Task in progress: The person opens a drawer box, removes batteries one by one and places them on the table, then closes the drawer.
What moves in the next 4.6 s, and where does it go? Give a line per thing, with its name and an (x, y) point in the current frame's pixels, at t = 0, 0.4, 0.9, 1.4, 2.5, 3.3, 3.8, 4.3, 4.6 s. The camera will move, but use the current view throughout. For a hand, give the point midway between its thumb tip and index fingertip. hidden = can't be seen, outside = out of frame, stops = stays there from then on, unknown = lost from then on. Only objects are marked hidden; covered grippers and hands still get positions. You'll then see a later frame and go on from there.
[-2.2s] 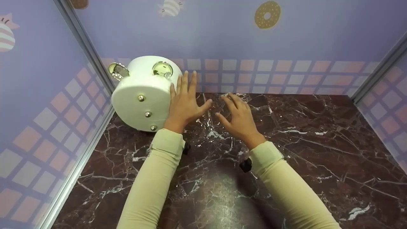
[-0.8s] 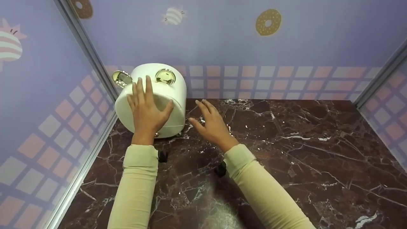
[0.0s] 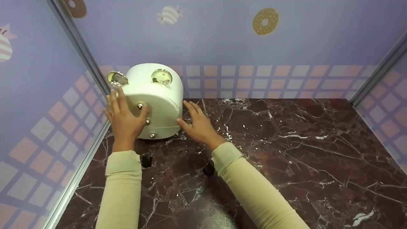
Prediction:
white round drawer box with gold ears: (148, 100) (148, 100) (148, 99) (148, 100) (156, 100) (174, 100) (185, 100) (199, 99) (208, 99)
left hand: (131, 92) (125, 96) (119, 101) (118, 105) (128, 105) (144, 106) (155, 107) (168, 106) (178, 106)
right hand: (179, 108) (173, 106) (172, 106) (173, 105) (183, 104) (201, 105) (214, 105) (228, 106) (238, 106)

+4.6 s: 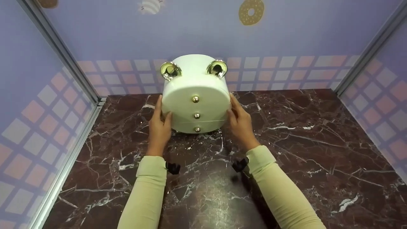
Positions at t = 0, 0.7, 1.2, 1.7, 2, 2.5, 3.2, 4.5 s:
white round drawer box with gold ears: (195, 94) (212, 92) (220, 92) (224, 92) stops
left hand: (164, 101) (181, 100) (189, 99) (193, 98) (193, 99) (192, 101) stops
right hand: (226, 100) (242, 99) (251, 100) (255, 100) (254, 101) (252, 102) (253, 101) (238, 98)

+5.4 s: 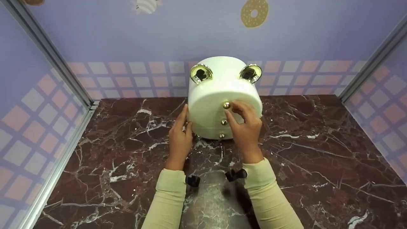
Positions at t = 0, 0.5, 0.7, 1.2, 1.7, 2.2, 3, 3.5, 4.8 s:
white arched drawer with gold knob: (226, 102) (226, 102) (226, 103) (226, 103) (225, 105) (226, 108) (226, 113) (227, 118) (227, 122)
right hand: (226, 104) (222, 103) (221, 102) (221, 102) (222, 105) (222, 109) (223, 118) (224, 125) (225, 134)

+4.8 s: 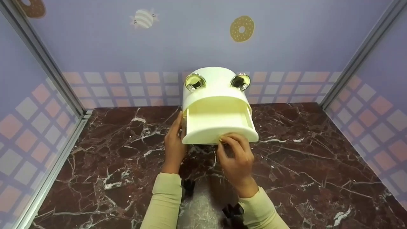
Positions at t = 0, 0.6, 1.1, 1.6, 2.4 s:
right hand: (219, 137) (223, 137) (241, 121) (242, 108) (234, 113)

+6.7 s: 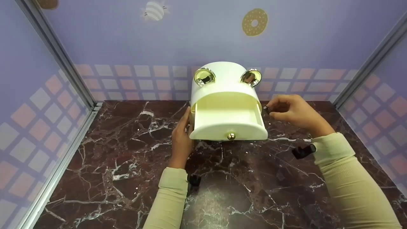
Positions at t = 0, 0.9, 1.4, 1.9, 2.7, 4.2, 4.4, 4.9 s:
black cylindrical battery: (266, 111) (267, 118) (266, 124) hidden hidden hidden hidden (262, 143)
right hand: (266, 111) (266, 118) (263, 123) (260, 129) (259, 134) (260, 140) (259, 140) (261, 136)

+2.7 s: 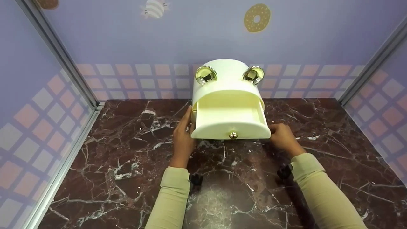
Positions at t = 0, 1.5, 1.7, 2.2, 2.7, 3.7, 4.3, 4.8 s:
right hand: (262, 133) (263, 138) (263, 139) (264, 134) (264, 129) (264, 117) (264, 113) (263, 111)

